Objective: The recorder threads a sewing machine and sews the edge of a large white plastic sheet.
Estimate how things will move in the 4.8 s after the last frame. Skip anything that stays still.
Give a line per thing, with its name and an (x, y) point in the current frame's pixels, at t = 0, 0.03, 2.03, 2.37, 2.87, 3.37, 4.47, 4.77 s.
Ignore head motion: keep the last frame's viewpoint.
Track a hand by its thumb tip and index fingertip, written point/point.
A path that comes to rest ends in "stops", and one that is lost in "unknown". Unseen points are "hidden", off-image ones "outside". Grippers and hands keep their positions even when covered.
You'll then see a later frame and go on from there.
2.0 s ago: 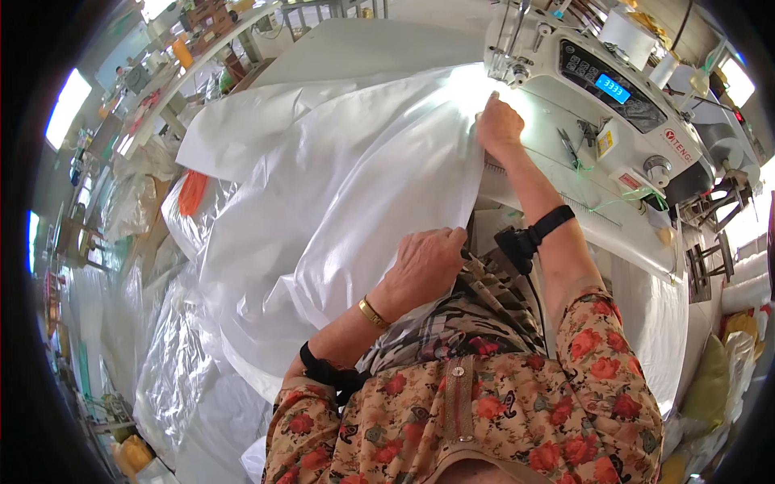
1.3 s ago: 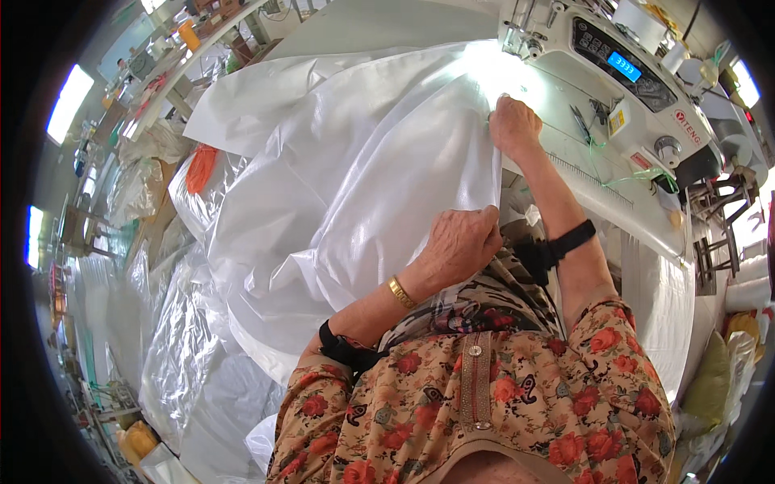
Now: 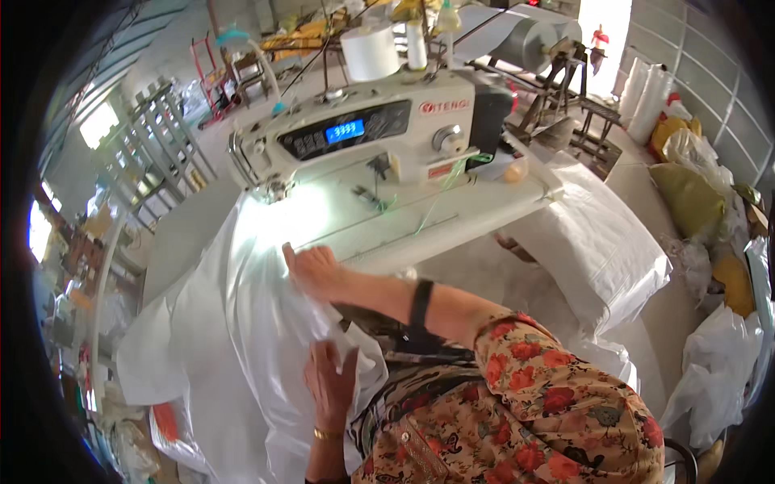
large white plastic sheet: (248, 339) (251, 337) (274, 374) (269, 373) (269, 387) (272, 387) (277, 385) (279, 388)
left hand: (348, 342)/(329, 344) (352, 356)/(331, 356) (329, 420)/(306, 414) (296, 453)/(296, 456) (235, 479)/(227, 463) (287, 464)/(285, 454) (272, 398)/(275, 397) (335, 396)/(322, 382)
right hand: (297, 276)/(289, 248) (299, 283)/(293, 253) (349, 368)/(344, 360) (350, 407)/(336, 397) (279, 322)/(276, 332) (347, 475)/(315, 463) (340, 407)/(333, 408) (344, 416)/(335, 413)

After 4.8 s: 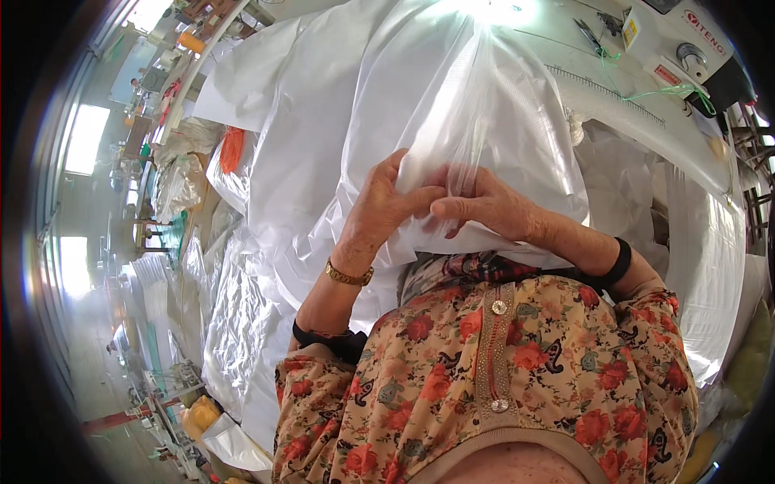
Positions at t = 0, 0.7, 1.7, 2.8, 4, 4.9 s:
large white plastic sheet: (381, 139) (377, 145) (379, 144) (343, 162) (339, 126) (362, 131)
left hand: (437, 184)/(431, 163) (428, 210)/(425, 205) (431, 191)/(427, 199) (454, 201)/(448, 206) (429, 212)/(425, 211) (515, 222)/(518, 214)
right hand: (433, 210)/(423, 202) (435, 217)/(445, 208) (555, 143)/(569, 119) (461, 257)/(472, 242) (459, 86)/(456, 92) (497, 46)/(499, 50)

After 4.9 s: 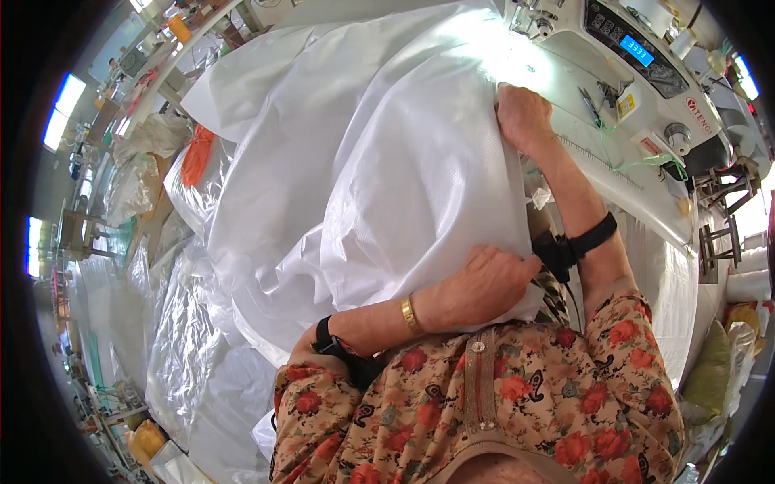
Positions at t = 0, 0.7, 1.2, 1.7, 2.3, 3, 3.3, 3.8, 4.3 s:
large white plastic sheet: (363, 169) (359, 158) (360, 165) (363, 156) (366, 164) (384, 158) (371, 174) (378, 164) (361, 135)
left hand: (517, 281)/(520, 274) (486, 210)/(485, 206) (503, 224)/(500, 215) (502, 176)/(499, 165) (482, 224)/(475, 177) (294, 330)/(289, 306) (192, 340)/(205, 309) (158, 335)/(184, 292) (209, 361)/(187, 332)
right hand: (509, 103)/(508, 107) (505, 75)/(503, 70) (505, 117)/(506, 119) (496, 83)/(500, 87) (503, 105)/(510, 88) (523, 192)/(524, 196) (570, 182)/(573, 174) (430, 174)/(408, 175) (368, 206)/(339, 176)

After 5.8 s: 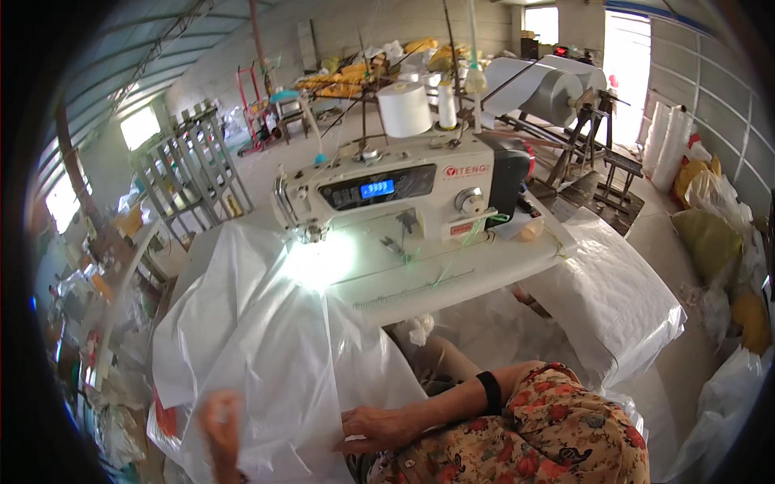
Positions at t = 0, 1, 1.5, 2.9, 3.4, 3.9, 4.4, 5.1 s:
large white plastic sheet: (272, 351) (273, 388) (282, 399) (300, 420) (300, 428) (294, 437) (282, 451) (280, 438)
left hand: (233, 406)/(233, 398) (289, 411)/(295, 414) (314, 454)/(308, 454) (351, 455)/(356, 458) (351, 452)/(355, 460) (349, 451)/(351, 456) (355, 457)/(356, 456) (329, 446)/(333, 459)
right hand: (341, 450)/(349, 446) (369, 372)/(373, 368) (347, 414)/(349, 422) (380, 476)/(374, 473) (402, 378)/(407, 336) (396, 401)/(397, 392) (370, 451)/(355, 449) (364, 441)/(348, 434)

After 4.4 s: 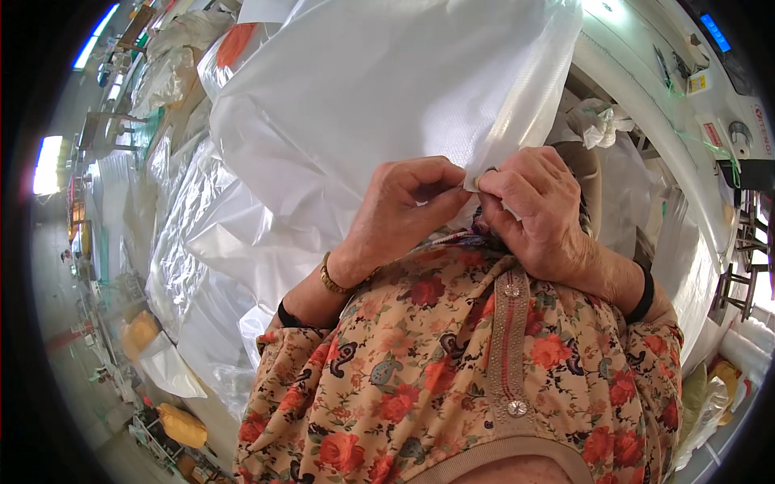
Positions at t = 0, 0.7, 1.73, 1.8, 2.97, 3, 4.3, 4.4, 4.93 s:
large white plastic sheet: (369, 109) (386, 89) (411, 39) (408, 41) (417, 34) (414, 36) (407, 36) (409, 31) (425, 7)
left hand: (462, 192)/(460, 190) (442, 149)/(426, 170) (487, 215)/(478, 214) (494, 219)/(485, 217) (519, 199)/(508, 194) (514, 191)/(503, 187) (540, 127)/(533, 124) (540, 133)/(533, 130) (533, 118)/(529, 116)
right hand: (492, 201)/(488, 184) (506, 185)/(502, 156) (569, 27)/(566, 32) (569, 14)/(568, 19) (568, 25)/(565, 23) (568, 22)/(565, 21) (578, 23)/(577, 22) (574, 33)/(573, 31) (566, 30)/(563, 27)

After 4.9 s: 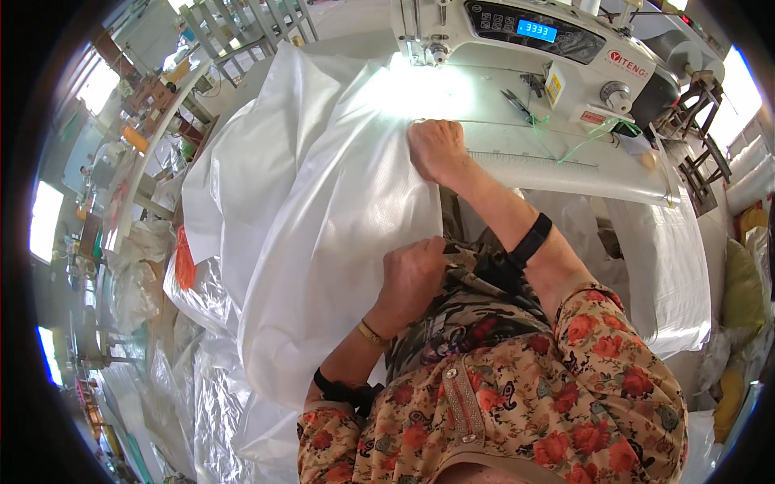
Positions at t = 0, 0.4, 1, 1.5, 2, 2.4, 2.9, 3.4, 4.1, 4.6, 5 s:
large white plastic sheet: (315, 212) (310, 213) (316, 232) (290, 192) (301, 208) (293, 195) (286, 201) (286, 214) (285, 216) (293, 215) (298, 238)
left hand: (438, 254)/(434, 258) (431, 242)/(427, 245) (451, 263)/(449, 246) (298, 238)/(295, 230) (470, 267)/(482, 243) (370, 189)/(381, 168) (371, 166)/(373, 149) (363, 259)/(341, 251) (327, 245)/(325, 242) (319, 254)/(312, 240) (390, 230)/(374, 225)
right hand: (425, 148)/(422, 146) (419, 143)/(416, 143) (429, 145)/(421, 134) (443, 135)/(440, 133) (426, 139)/(425, 141) (424, 140)/(424, 143) (419, 123)/(414, 121) (421, 233)/(441, 204) (438, 195)/(428, 221) (375, 257)/(366, 253) (384, 271)/(373, 259)

